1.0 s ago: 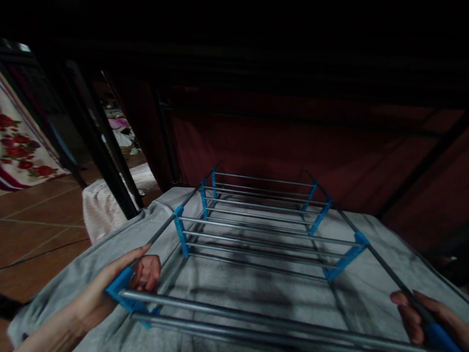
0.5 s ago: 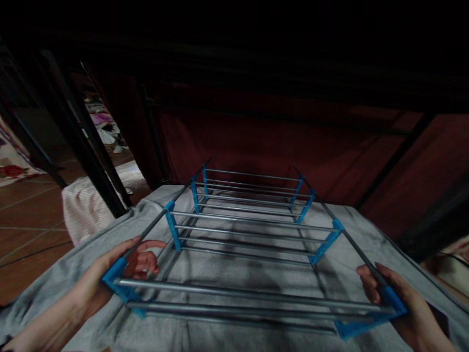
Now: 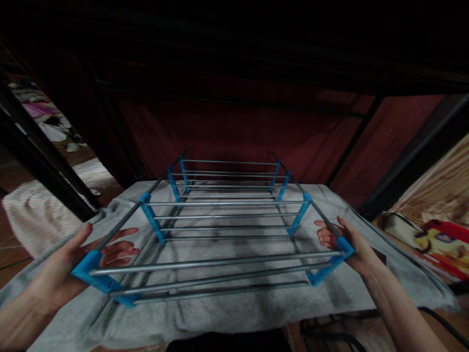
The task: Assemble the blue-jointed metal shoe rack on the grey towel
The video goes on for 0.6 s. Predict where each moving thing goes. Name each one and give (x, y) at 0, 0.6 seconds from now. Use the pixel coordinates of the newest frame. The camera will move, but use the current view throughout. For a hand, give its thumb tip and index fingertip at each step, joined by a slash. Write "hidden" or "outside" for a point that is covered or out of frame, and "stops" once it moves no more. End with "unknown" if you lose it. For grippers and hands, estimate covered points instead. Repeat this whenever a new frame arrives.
left hand: (100, 227)/(129, 233) (115, 227)/(142, 233)

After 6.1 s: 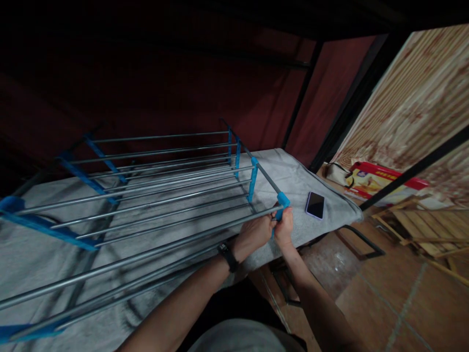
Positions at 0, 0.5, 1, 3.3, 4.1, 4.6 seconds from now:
metal shoe rack with blue joints: hidden hidden (168, 203) (194, 209) (167, 206) (164, 206)
grey metal rod: (158, 273) (158, 273) (161, 269) hidden (169, 277) (165, 280)
left hand: (274, 223)/(272, 223) (276, 226)/(273, 220) (244, 223)/(249, 219) unknown

